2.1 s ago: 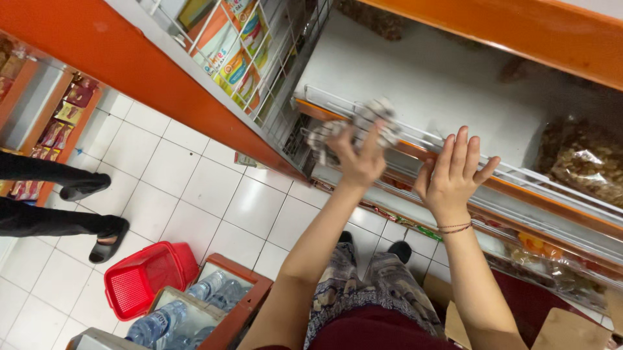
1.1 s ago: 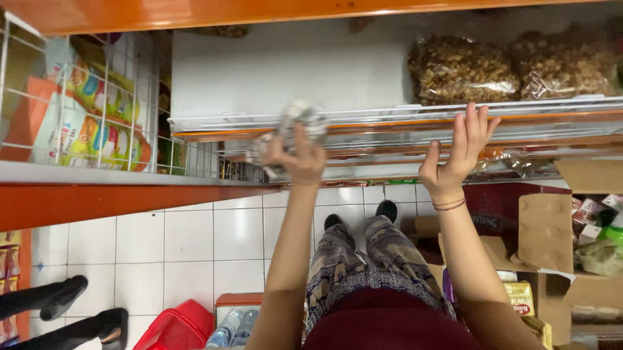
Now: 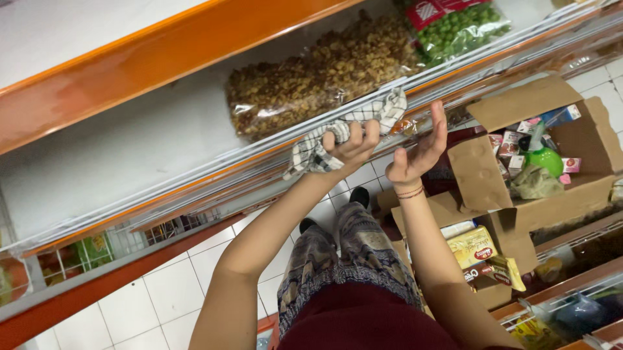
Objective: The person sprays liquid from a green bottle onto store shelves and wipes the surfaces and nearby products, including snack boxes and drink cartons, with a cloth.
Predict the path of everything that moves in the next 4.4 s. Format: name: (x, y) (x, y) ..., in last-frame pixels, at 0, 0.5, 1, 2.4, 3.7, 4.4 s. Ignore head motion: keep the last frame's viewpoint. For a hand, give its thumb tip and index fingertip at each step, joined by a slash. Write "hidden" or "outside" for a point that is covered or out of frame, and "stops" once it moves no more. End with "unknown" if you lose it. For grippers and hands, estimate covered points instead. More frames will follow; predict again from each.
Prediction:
white checkered cloth: (346, 132) (463, 95) (555, 72) outside outside (303, 19)
left hand: (360, 134)/(365, 128) (480, 96)/(488, 81) (597, 107)/outside outside outside outside
right hand: (400, 149)/(445, 119) (506, 129)/(558, 109) (601, 108)/outside outside outside outside

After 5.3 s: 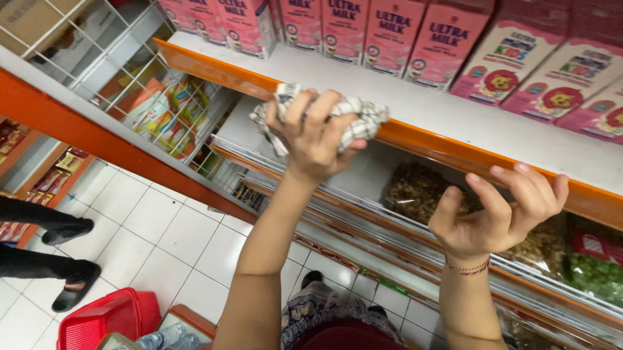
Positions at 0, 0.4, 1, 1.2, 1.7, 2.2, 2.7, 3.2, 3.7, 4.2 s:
white checkered cloth: (319, 117) (207, 64) (188, 49) (212, 58) (173, 42) outside outside outside outside outside
left hand: (363, 142)/(349, 116) (215, 74)/(213, 60) (216, 68)/(198, 46) (239, 76)/(223, 53) (193, 48)/(182, 31) outside outside outside outside outside
right hand: (455, 190)/(469, 180) (370, 147)/(372, 133) (360, 117)/(366, 86) (357, 114)/(361, 88) (352, 125)/(362, 84) outside outside outside outside outside

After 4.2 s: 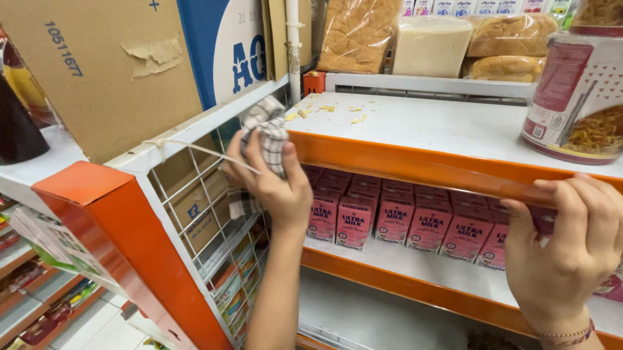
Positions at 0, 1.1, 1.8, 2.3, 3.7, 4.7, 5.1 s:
white checkered cloth: (261, 146) (586, 191) outside outside outside outside outside
left hand: (296, 141)/(268, 128) outside outside outside unknown
right hand: (515, 202)/(547, 198) outside outside outside unknown

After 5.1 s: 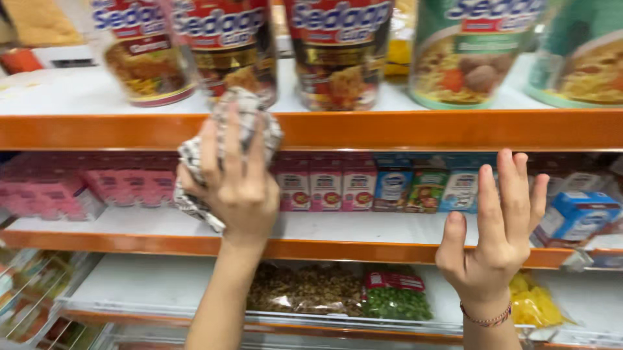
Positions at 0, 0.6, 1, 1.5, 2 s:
white checkered cloth: (229, 156) (150, 167) outside outside (187, 310)
left hand: (249, 160)/(254, 123) (182, 169)/(188, 146) (18, 173)/(1, 135) outside (171, 343)/(168, 294)
right hand: (458, 212)/(481, 167) (218, 203)/(219, 157) (113, 192)/(116, 147) (64, 209)/(65, 163) outside/(223, 292)

